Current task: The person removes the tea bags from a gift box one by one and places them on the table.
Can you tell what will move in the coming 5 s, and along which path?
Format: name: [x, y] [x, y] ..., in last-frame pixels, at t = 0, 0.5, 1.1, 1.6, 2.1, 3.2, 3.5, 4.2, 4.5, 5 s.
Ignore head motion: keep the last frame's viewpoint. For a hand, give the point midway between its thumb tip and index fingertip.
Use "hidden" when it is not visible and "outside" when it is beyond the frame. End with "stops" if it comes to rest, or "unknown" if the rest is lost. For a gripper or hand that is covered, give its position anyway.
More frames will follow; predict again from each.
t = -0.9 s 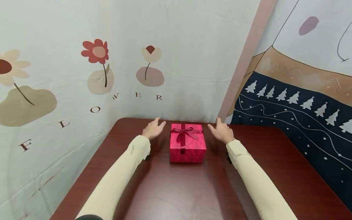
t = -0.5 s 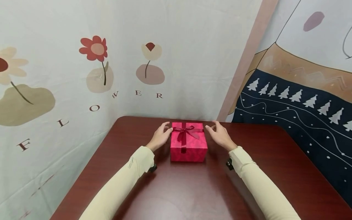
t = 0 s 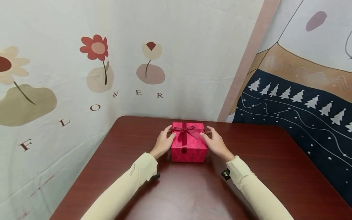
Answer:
pink gift box lid with ribbon bow: [189, 136] [189, 136] [189, 135] [190, 132] [189, 128] [165, 126] [160, 127] [146, 129] [144, 130] [141, 135]
left hand: [168, 129] [169, 130] [169, 129] [170, 127] [167, 122] [145, 120] [140, 120] [126, 122] [124, 123] [121, 129]
right hand: [199, 131] [198, 134] [198, 133] [199, 130] [198, 124] [175, 123] [169, 123] [157, 125] [154, 128] [149, 133]

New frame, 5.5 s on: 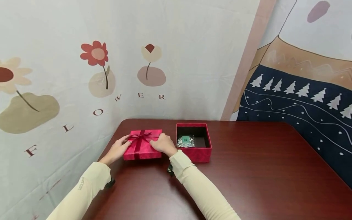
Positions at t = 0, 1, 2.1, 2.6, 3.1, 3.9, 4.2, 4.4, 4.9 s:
left hand: [124, 138] [127, 145] [140, 135] [163, 133] [171, 134] stops
right hand: [149, 143] [151, 145] [156, 137] [167, 133] [181, 131] [183, 136] stops

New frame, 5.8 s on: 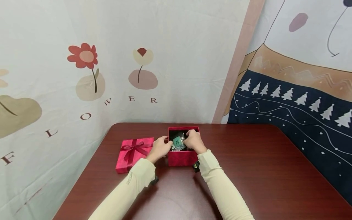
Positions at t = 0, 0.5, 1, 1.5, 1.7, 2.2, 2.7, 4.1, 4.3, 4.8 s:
green patterned tea bag: [178, 142] [179, 142] [181, 141] [189, 135] [194, 133] [209, 132] [220, 138] [222, 147] stops
right hand: [181, 138] [182, 136] [181, 136] [189, 133] [196, 130] [213, 129] [223, 136] [226, 145] [226, 144] [217, 135]

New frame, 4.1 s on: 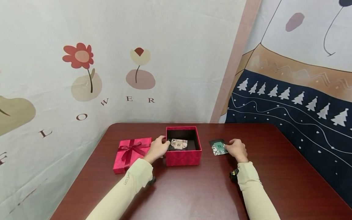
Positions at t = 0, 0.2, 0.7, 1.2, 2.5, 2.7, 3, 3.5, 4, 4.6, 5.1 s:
right hand: [223, 145] [224, 144] [214, 135] [193, 131] [176, 135] [176, 136] [176, 137] [175, 136] [175, 138] [174, 140] [175, 136]

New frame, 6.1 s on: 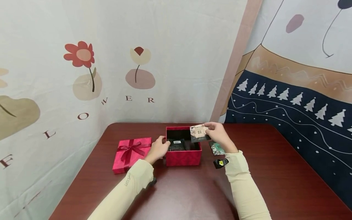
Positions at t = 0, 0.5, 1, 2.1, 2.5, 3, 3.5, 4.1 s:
beige patterned tea bag: [200, 133] [217, 135] [229, 140] [237, 147] stops
right hand: [201, 128] [218, 130] [230, 135] [240, 143] [240, 144] [240, 143] [240, 144] [229, 131]

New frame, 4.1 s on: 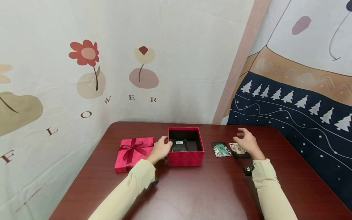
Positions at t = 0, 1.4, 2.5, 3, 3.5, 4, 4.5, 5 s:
right hand: [232, 133] [181, 129] [177, 134] [177, 137] [177, 138] [176, 138] [175, 139] [174, 140]

